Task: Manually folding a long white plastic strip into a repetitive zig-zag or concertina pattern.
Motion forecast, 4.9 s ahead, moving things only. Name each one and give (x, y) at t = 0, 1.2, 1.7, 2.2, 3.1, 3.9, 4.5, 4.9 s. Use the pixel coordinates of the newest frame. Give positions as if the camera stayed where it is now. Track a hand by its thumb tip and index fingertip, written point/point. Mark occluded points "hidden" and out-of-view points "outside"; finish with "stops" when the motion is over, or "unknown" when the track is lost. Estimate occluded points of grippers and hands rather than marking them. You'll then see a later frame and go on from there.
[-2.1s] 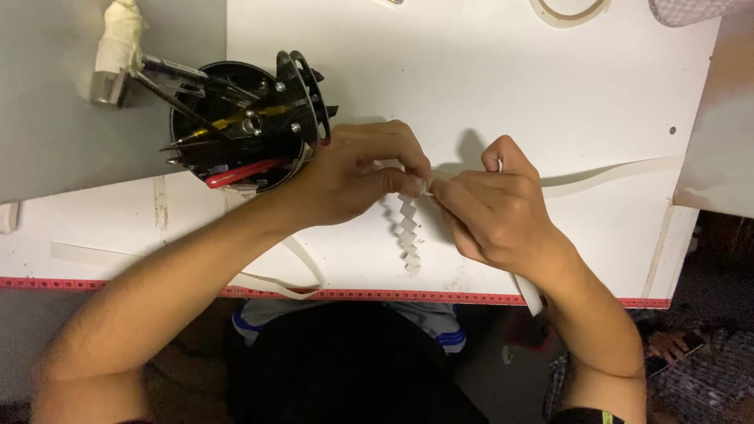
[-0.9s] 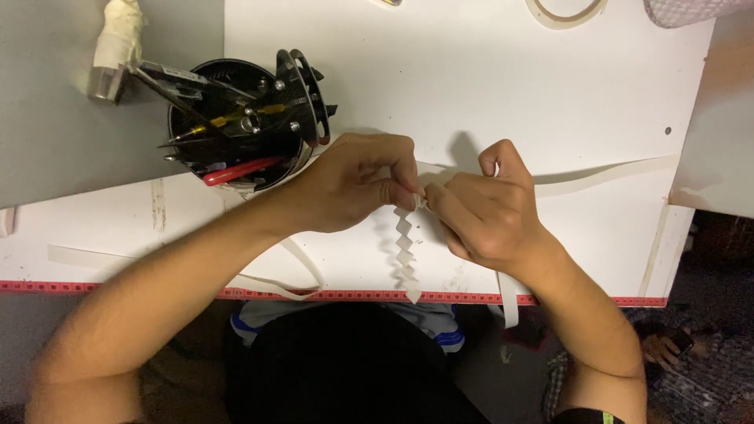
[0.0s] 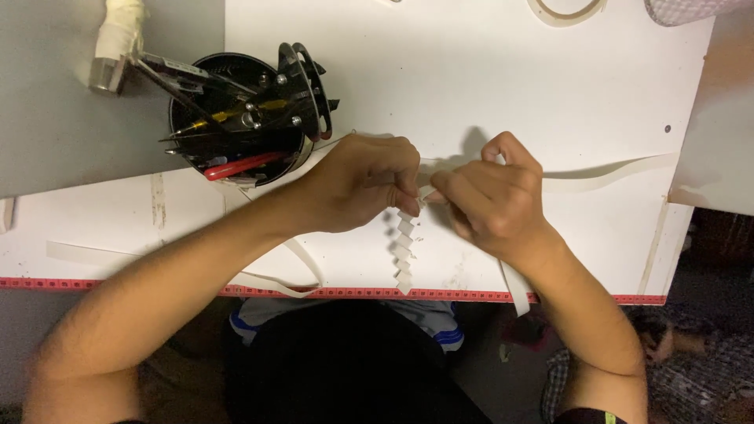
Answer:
white plastic strip with zig-zag folds: (415, 210) (419, 201) (416, 194) (422, 194) (417, 203) (427, 188) (448, 127) (424, 125)
left hand: (425, 200)/(404, 209) (423, 180)/(415, 190) (428, 179)/(424, 181) (427, 180)/(429, 178) (426, 183)/(408, 196) (425, 169)/(413, 182) (422, 163)/(437, 123) (405, 140)/(426, 102)
right hand: (437, 176)/(439, 188) (438, 181)/(440, 195) (429, 175)/(445, 193) (429, 187)/(440, 207) (437, 184)/(442, 215) (429, 183)/(437, 179) (499, 124)/(485, 117) (432, 151)/(437, 105)

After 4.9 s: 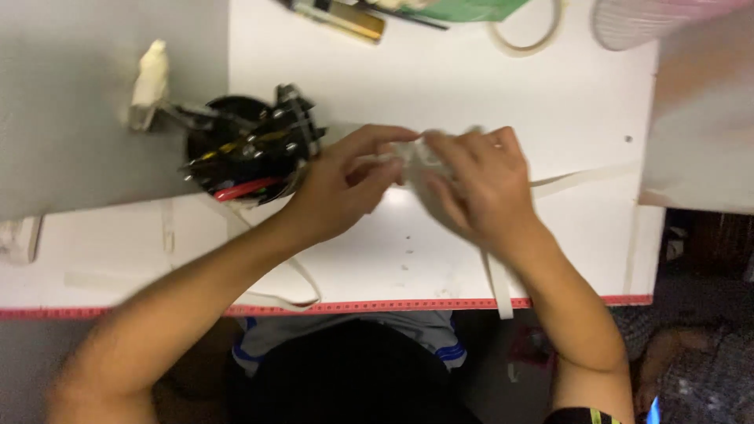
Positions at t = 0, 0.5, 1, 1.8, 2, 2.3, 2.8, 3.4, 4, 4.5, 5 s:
white plastic strip with zig-zag folds: (412, 153) (337, 179) (383, 170) (426, 170) (428, 169) (425, 176) (424, 188) (425, 199) (428, 190) (444, 166) (439, 164)
left hand: (397, 166)/(414, 134) (322, 196)/(327, 173) (373, 180)/(381, 182) (399, 163)/(417, 173) (401, 165)/(417, 172) (403, 165)/(412, 181) (404, 178)/(407, 195) (409, 189)/(407, 210) (406, 180)/(411, 197) (419, 169)/(434, 163) (419, 168)/(422, 164)
right hand: (420, 175)/(424, 137) (346, 176)/(351, 174) (398, 169)/(397, 171) (437, 174)/(433, 173) (437, 175)/(435, 176) (433, 179)/(428, 183) (429, 184)/(433, 203) (425, 196)/(438, 211) (433, 182)/(440, 200) (453, 173)/(453, 146) (449, 168)/(449, 170)

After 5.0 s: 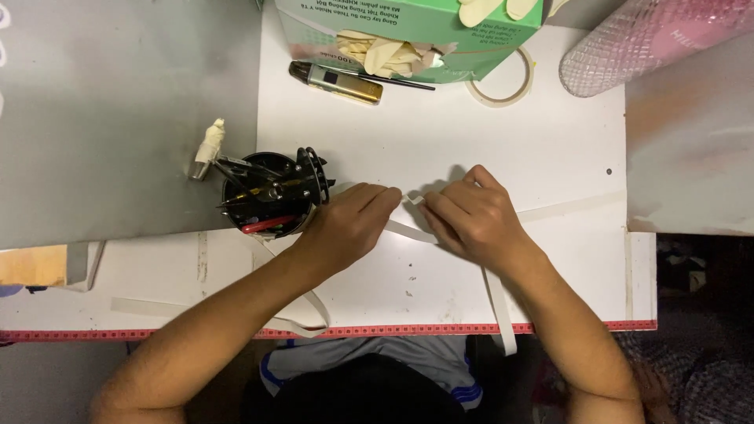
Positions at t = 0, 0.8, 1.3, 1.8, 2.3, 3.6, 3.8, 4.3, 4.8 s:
white plastic strip with zig-zag folds: (413, 199) (408, 207) (405, 210) (409, 208) (409, 209) (406, 239) (409, 240) (410, 238) (413, 224)
left hand: (397, 203)/(399, 200) (387, 210)/(398, 212) (385, 215)/(397, 218) (389, 209)/(398, 219) (389, 211)/(402, 212) (391, 224)/(398, 244) (397, 222)/(397, 243) (400, 228)/(399, 245) (404, 217)/(404, 217)
right hand: (422, 202)/(423, 204) (421, 207)/(411, 211) (415, 211)/(408, 217) (416, 213)/(410, 218) (409, 214)/(414, 220) (420, 252)/(410, 247) (420, 249)/(408, 245) (421, 250)/(406, 246) (419, 228)/(415, 237)

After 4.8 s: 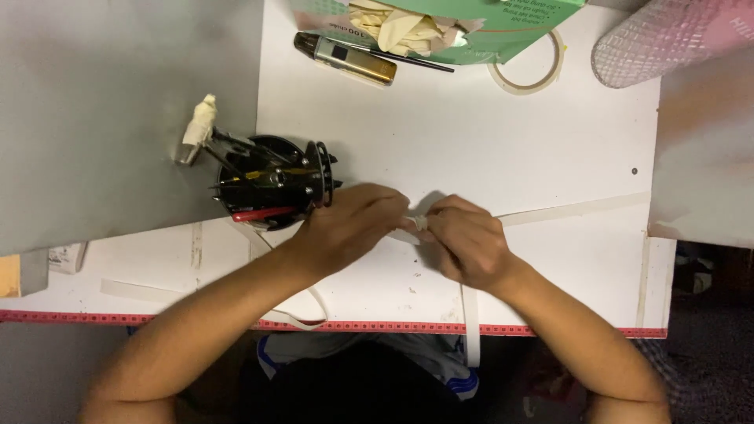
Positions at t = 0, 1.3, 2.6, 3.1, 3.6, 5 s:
white plastic strip with zig-zag folds: (418, 223) (427, 204) (415, 215) (425, 203) (424, 200) (412, 201)
left hand: (408, 215)/(409, 215) (406, 202)/(414, 190) (405, 212)/(416, 209) (414, 207)/(421, 194) (399, 207)/(417, 195) (398, 202)/(413, 201)
right hand: (424, 226)/(419, 235) (428, 215)/(437, 221) (418, 216)/(415, 213) (420, 206)/(427, 194) (428, 198)/(428, 192) (424, 209)/(415, 204)

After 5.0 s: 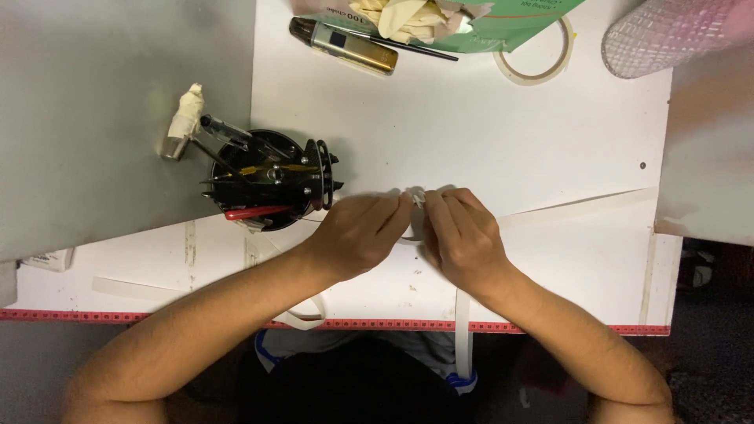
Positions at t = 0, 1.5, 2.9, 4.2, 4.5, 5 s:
white plastic strip with zig-zag folds: (418, 198) (430, 188) (416, 212) (412, 235) (419, 230) (434, 202)
left hand: (403, 198)/(419, 197) (406, 200)/(419, 188) (393, 204)/(417, 207) (401, 218)/(403, 239) (406, 218)/(407, 235) (416, 213)/(447, 204)
right hand: (430, 207)/(421, 201) (434, 198)/(435, 197) (422, 216)/(414, 213) (428, 242)/(405, 233) (419, 245)/(415, 228) (443, 206)/(431, 199)

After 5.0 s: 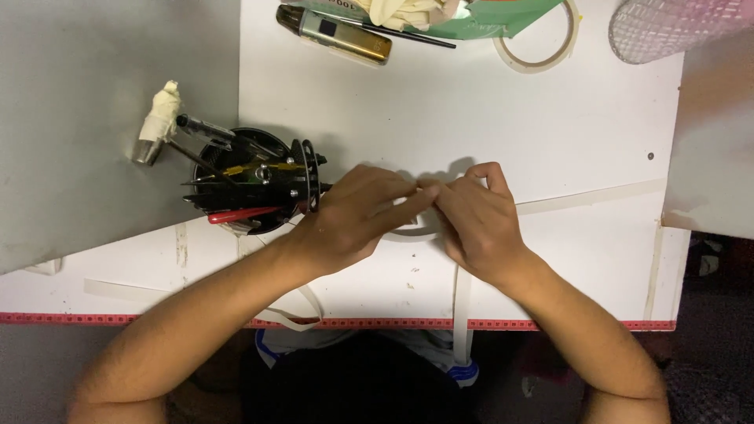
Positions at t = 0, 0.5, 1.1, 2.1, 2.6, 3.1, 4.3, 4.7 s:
white plastic strip with zig-zag folds: (426, 194) (440, 173) (453, 146) (426, 195) (419, 204) (418, 218) (424, 214) (421, 206)
left hand: (408, 207)/(440, 197) (395, 193)/(422, 184) (396, 185)/(415, 167) (410, 211)/(429, 203) (407, 215)/(425, 204) (404, 214)/(419, 217) (414, 217)/(423, 218) (408, 214)/(421, 215)
right hand: (437, 198)/(425, 191) (451, 176)/(453, 158) (492, 145)/(485, 137) (437, 187)/(432, 197) (434, 200)/(423, 206) (433, 217)/(419, 217) (457, 205)/(430, 208) (444, 205)/(417, 205)

